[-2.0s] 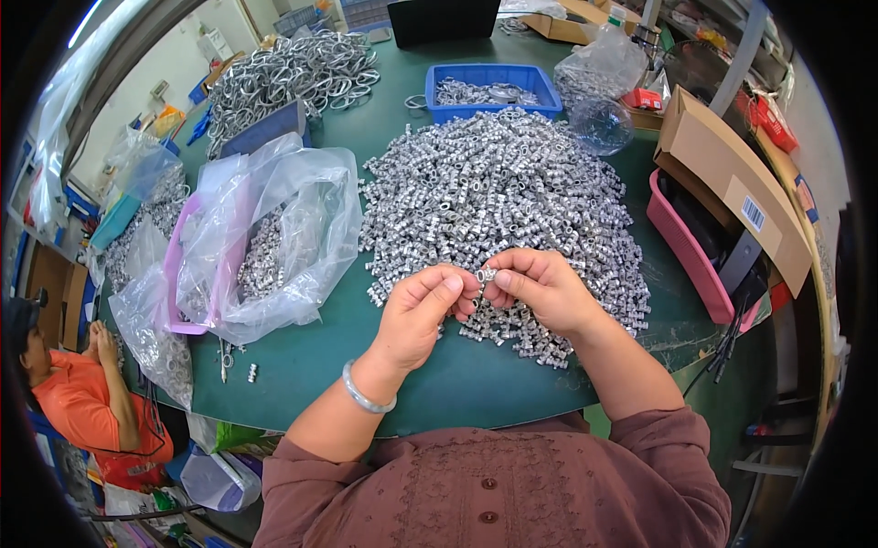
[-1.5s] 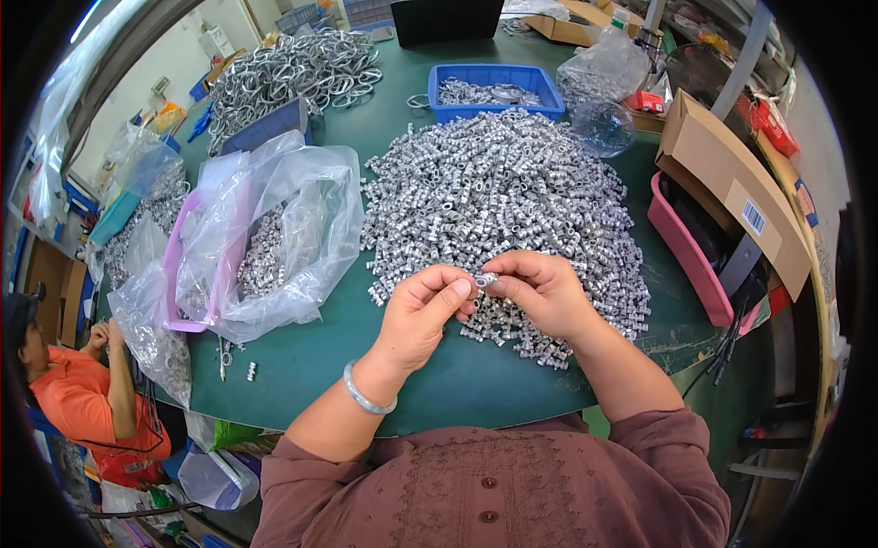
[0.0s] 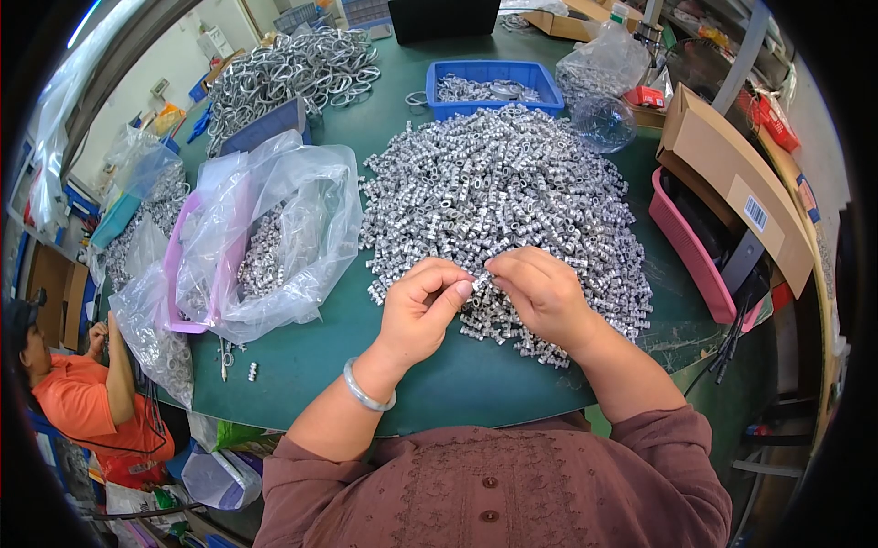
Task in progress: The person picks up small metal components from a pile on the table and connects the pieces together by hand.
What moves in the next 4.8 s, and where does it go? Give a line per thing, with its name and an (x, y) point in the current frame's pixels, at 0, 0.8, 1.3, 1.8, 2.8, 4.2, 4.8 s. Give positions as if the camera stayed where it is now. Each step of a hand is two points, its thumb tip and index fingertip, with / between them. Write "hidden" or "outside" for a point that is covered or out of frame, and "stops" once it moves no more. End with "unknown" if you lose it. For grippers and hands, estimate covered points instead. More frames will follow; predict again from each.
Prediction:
left hand: (462, 286)/(468, 285) (462, 289)/(469, 289) (471, 294)/(474, 279) (471, 292)/(474, 279) (455, 281)/(470, 275) (449, 278)/(468, 277) (452, 271)/(462, 276)

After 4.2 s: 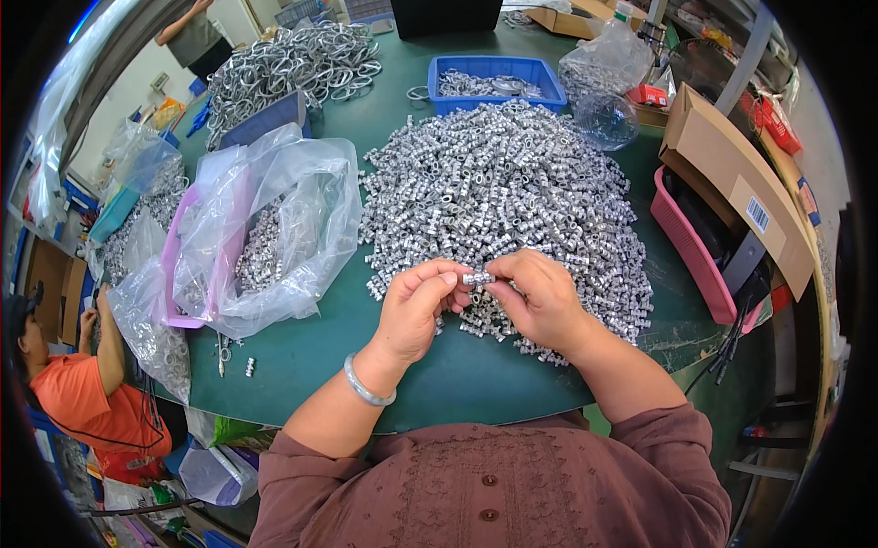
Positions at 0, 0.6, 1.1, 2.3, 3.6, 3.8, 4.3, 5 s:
small ribbed metal fitting: (250, 367) (250, 367) (250, 367) (257, 360) (428, 334) (437, 266) hidden hidden
left hand: (449, 274)/(468, 273) (452, 267)/(462, 272) (444, 260)/(447, 264) (267, 363)/(257, 353) (430, 335)/(430, 328) (425, 330)/(428, 323) (411, 320)/(409, 313) (468, 283)/(465, 268)
right hand: (493, 286)/(496, 271) (491, 285)/(491, 266) (496, 84)/(502, 80) (505, 305)/(490, 281) (442, 322)/(431, 316) (450, 252)/(446, 254) (489, 182)/(482, 171) (505, 265)/(502, 252)

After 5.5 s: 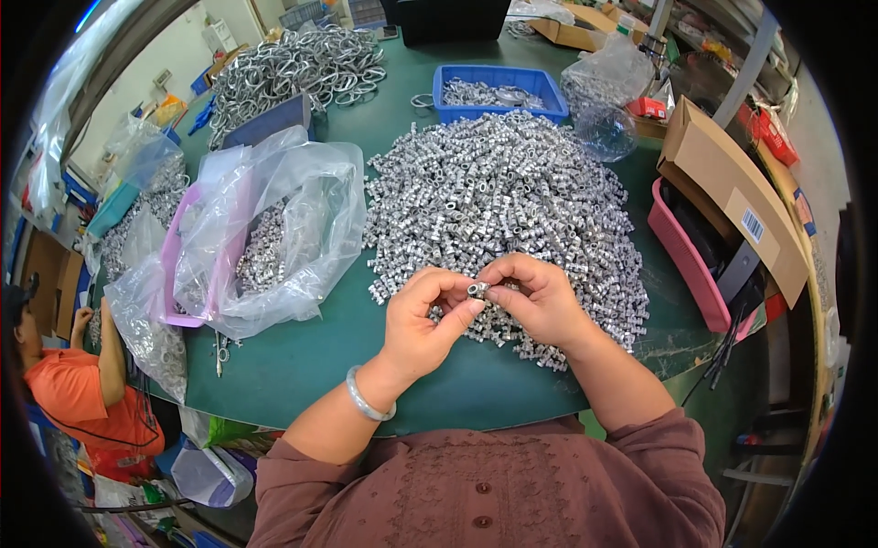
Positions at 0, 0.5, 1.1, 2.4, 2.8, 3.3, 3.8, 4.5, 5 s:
small ribbed metal fitting: hidden hidden hidden (475, 265) (483, 275) (476, 288) (469, 293) (443, 280) hidden
left hand: (471, 306)/(471, 289) (453, 283)/(463, 286) (455, 293)/(461, 276) (447, 282)/(454, 277) (467, 295)/(470, 284) (463, 294)/(467, 286) (454, 287)/(470, 288) (426, 272)/(438, 264) (433, 277)/(440, 271)
right hand: (490, 294)/(486, 285) (490, 296)/(488, 277) (490, 294)/(486, 262) (502, 268)/(499, 258) (498, 279)/(501, 270) (490, 294)/(490, 282) (487, 296)/(484, 281) (492, 300)/(489, 288) (498, 287)/(488, 280)

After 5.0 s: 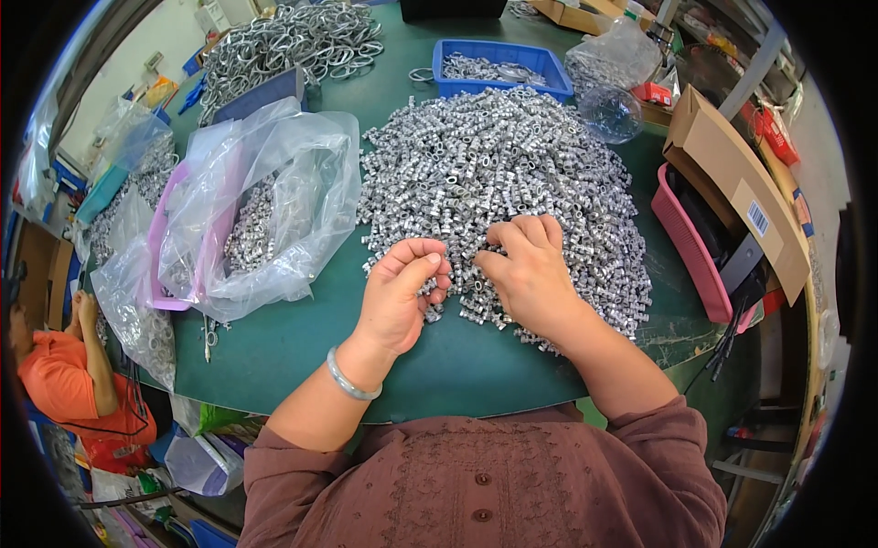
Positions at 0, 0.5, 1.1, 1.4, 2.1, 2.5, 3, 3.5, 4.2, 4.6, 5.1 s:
small ribbed metal fitting: hidden (483, 264) (477, 268) (476, 273) (470, 268) (468, 267) (469, 263) (448, 266) hidden hidden hidden
left hand: (433, 256)/(439, 249) (462, 281)/(469, 265) (471, 279)/(468, 266) (473, 285)/(466, 277) (449, 260)/(458, 271) (449, 261)/(462, 274) (449, 260)/(460, 251) (428, 255)/(440, 255) (444, 266)/(452, 260) (447, 265)/(455, 262) (450, 270)/(458, 269)
right hand: (500, 268)/(490, 260) (501, 258)/(491, 253) (495, 266)/(489, 261) (490, 270)/(481, 264) (491, 271)/(479, 258) (492, 274)/(478, 258) (491, 277)/(481, 258) (527, 241)/(523, 221) (529, 235)/(520, 217) (507, 242)/(511, 220) (495, 248)/(479, 225)

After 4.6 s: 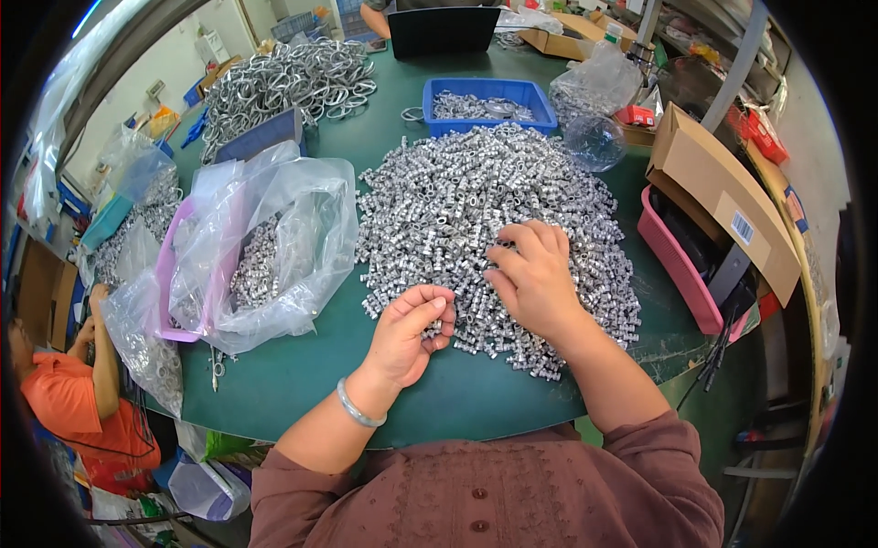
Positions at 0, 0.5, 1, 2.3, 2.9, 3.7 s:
small ribbed metal fitting: hidden hidden (466, 287) (462, 299) (455, 299) (437, 306)
right hand: (495, 275)/(497, 254) (484, 282)/(468, 261) (477, 293)/(477, 282) (473, 305)/(472, 292) (474, 309)/(467, 295) (517, 243)/(521, 227)

